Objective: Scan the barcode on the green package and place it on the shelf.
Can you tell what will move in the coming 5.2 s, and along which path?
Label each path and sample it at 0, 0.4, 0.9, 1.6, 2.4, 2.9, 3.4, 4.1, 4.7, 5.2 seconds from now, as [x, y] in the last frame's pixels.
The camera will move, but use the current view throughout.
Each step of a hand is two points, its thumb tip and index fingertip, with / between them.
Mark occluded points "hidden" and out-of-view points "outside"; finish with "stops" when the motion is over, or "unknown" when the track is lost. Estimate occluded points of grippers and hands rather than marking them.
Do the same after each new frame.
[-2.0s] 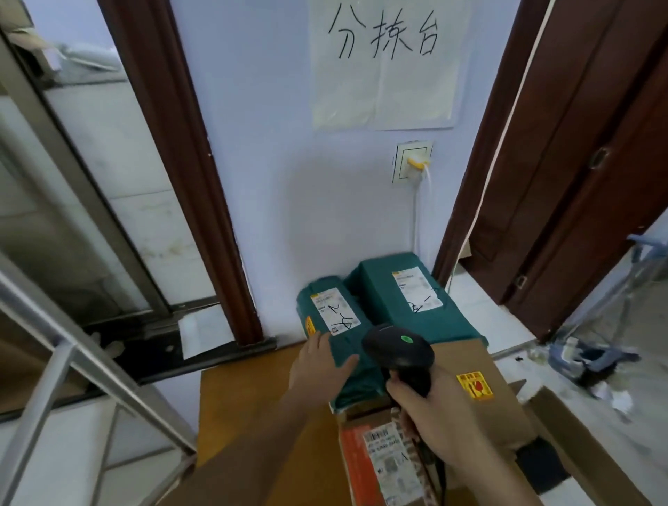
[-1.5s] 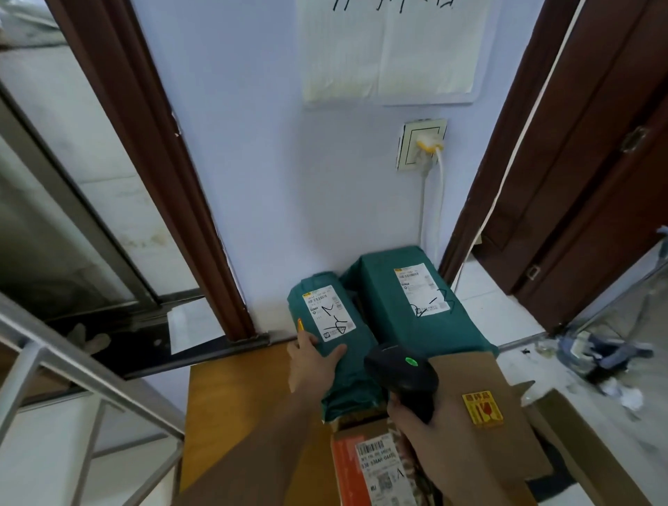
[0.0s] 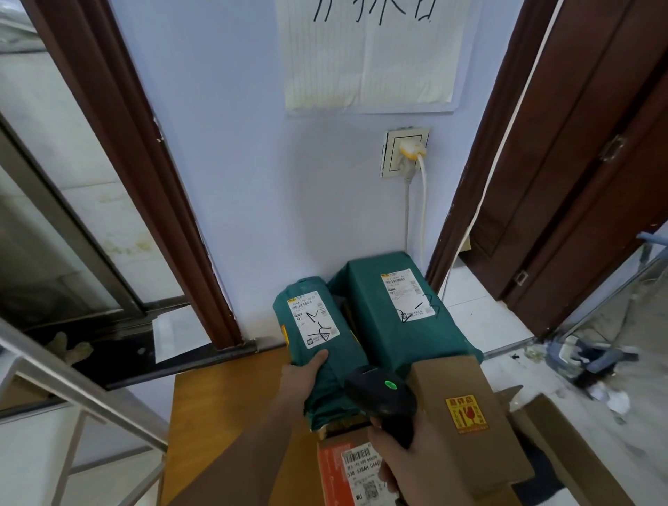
black barcode scanner: [382, 396] [385, 404] [382, 407] [375, 414] [375, 389] [373, 377] [367, 367] [374, 395] outside hidden
green package with white label: [319, 344] [321, 345] [329, 344] [340, 350] [326, 359] [322, 350] [334, 356] [336, 376] [236, 428] outside
left hand: [328, 351]/[307, 364] [341, 362]/[307, 361] [353, 390]/[302, 357] [359, 401]/[307, 361] [336, 390]/[301, 379] [329, 385]/[296, 377] [345, 419]/[312, 387] [345, 444]/[311, 410] [200, 463]/[207, 436] outside
right hand: [371, 428]/[374, 418] [373, 441]/[378, 431] [366, 443]/[373, 435] [361, 449]/[367, 446] [359, 423]/[368, 435] [358, 413]/[364, 418] [355, 403]/[364, 405] [354, 436]/[364, 440] outside unknown

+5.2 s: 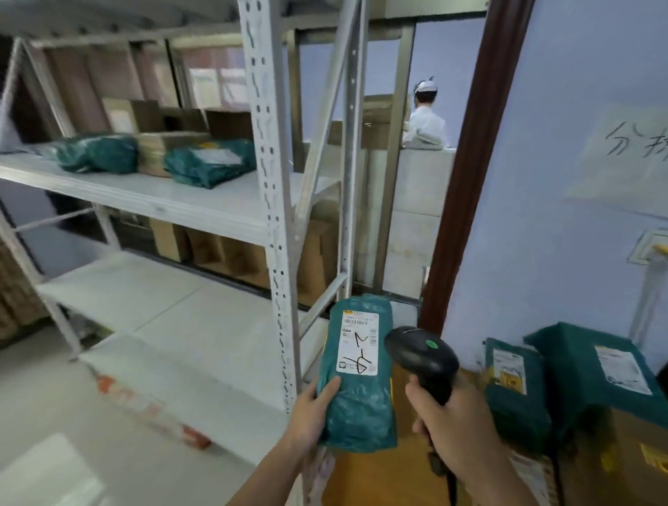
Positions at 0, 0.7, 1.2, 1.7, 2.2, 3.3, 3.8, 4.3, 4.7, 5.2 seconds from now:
black barcode scanner: [423, 356] [133, 337] [17, 272] [20, 230] outside [42, 203] [39, 210] [47, 222] [47, 223] [17, 203]
green package with white label: [358, 370] [96, 374] outside [4, 284] outside [40, 234] [43, 238] [68, 246] [69, 244] [2, 199]
left hand: [344, 383]/[344, 382] [69, 391]/[81, 390] outside outside outside [42, 244]/[39, 250] [59, 253]/[57, 258] [85, 259]/[85, 264] [91, 252]/[92, 253] [74, 236]/[97, 230]
right hand: [407, 386]/[411, 388] [123, 370]/[132, 371] [8, 298]/[11, 296] [15, 247]/[18, 248] outside [36, 212]/[35, 215] [29, 218]/[29, 220] [38, 229]/[39, 230] [38, 230]/[39, 231] [6, 211]/[8, 212]

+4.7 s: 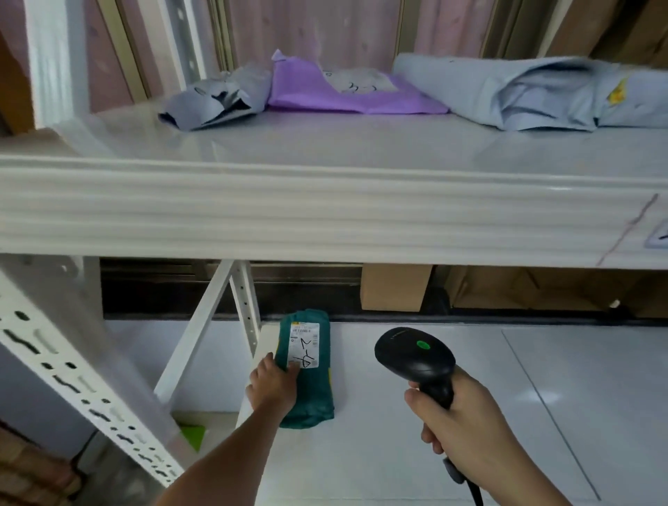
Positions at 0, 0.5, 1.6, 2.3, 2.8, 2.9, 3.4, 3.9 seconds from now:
black barcode scanner: [417, 358] [542, 352] hidden hidden hidden hidden hidden outside
left hand: [294, 357]/[274, 355] [438, 358]/[418, 314] unknown
right hand: [413, 393]/[417, 393] [527, 406]/[536, 408] unknown

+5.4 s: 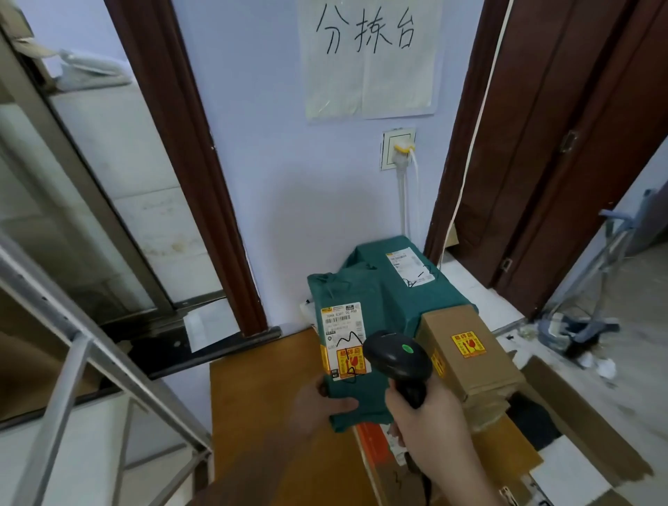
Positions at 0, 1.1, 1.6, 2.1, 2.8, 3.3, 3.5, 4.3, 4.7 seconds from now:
black barcode scanner: [399, 359] [351, 394] [319, 459] outside hidden hidden hidden hidden hidden
green package with yellow sticker: [353, 346] [326, 370] [252, 435] outside hidden hidden hidden hidden hidden
left hand: [362, 410]/[345, 387] [329, 435]/[322, 408] [239, 472]/[242, 456] outside unknown
right hand: [386, 392]/[394, 396] [342, 439]/[347, 446] outside outside unknown

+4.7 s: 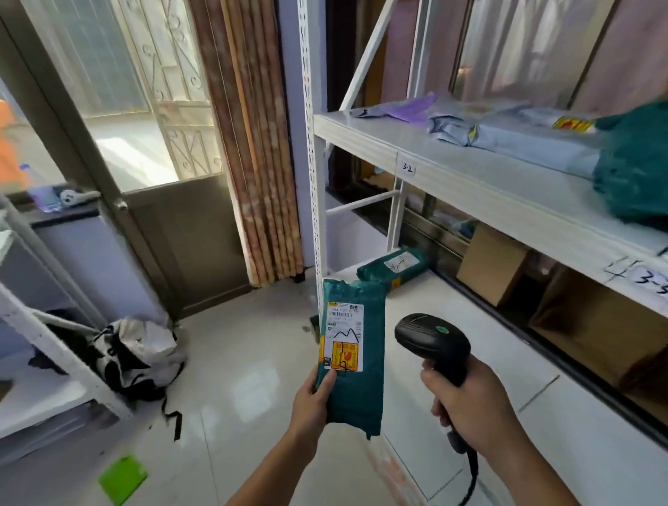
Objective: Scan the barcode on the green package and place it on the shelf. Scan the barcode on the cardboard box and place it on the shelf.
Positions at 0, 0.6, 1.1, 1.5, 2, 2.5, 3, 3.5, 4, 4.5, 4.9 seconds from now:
black barcode scanner: [434, 340] [406, 262] [407, 253] [416, 269] [408, 283] [402, 286] [414, 286] [435, 298] outside hidden hidden
green package with yellow sticker: [353, 355] [362, 280] [380, 275] [398, 282] [402, 288] [400, 285] [409, 274] [396, 256] hidden hidden hidden
left hand: [334, 371]/[334, 360] [349, 292]/[353, 286] [365, 284]/[361, 286] [385, 288]/[379, 290] [386, 293]/[382, 294] [374, 326]/[381, 325] [397, 306]/[403, 299] [439, 302]/[461, 290] outside unknown
right hand: [425, 370]/[427, 371] [393, 278]/[396, 284] [394, 265]/[395, 269] [403, 280]/[406, 283] [394, 293]/[398, 292] [388, 296]/[392, 297] [399, 295]/[402, 296] [411, 309]/[411, 310] outside unknown

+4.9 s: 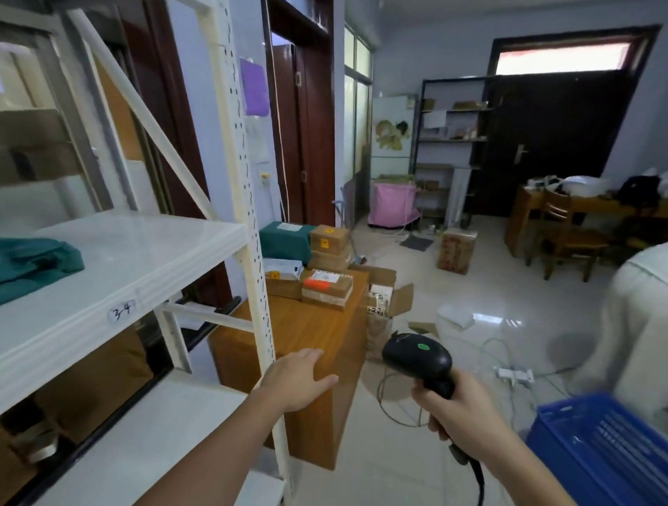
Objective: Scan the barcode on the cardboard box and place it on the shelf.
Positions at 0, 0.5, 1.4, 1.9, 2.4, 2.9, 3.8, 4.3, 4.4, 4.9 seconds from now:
black barcode scanner: [419, 358] [427, 278] [377, 235] [361, 236] [362, 242] [362, 245] [350, 225] [337, 216] stops
cardboard box with orange stripe: [327, 287] [327, 287] [327, 287] [327, 291] [327, 295] [328, 300] [317, 283] [303, 259] [303, 261] [300, 271]
left hand: [339, 374]/[324, 346] [356, 301]/[342, 289] [338, 265]/[322, 265] unknown
right hand: [417, 393]/[418, 391] [428, 295]/[427, 290] [381, 245]/[378, 240] [367, 242]/[366, 240] [368, 247]/[366, 244] [368, 250]/[367, 248] [355, 232]/[354, 231] [341, 225]/[342, 224] [341, 225]/[340, 223] [340, 228]/[341, 230]

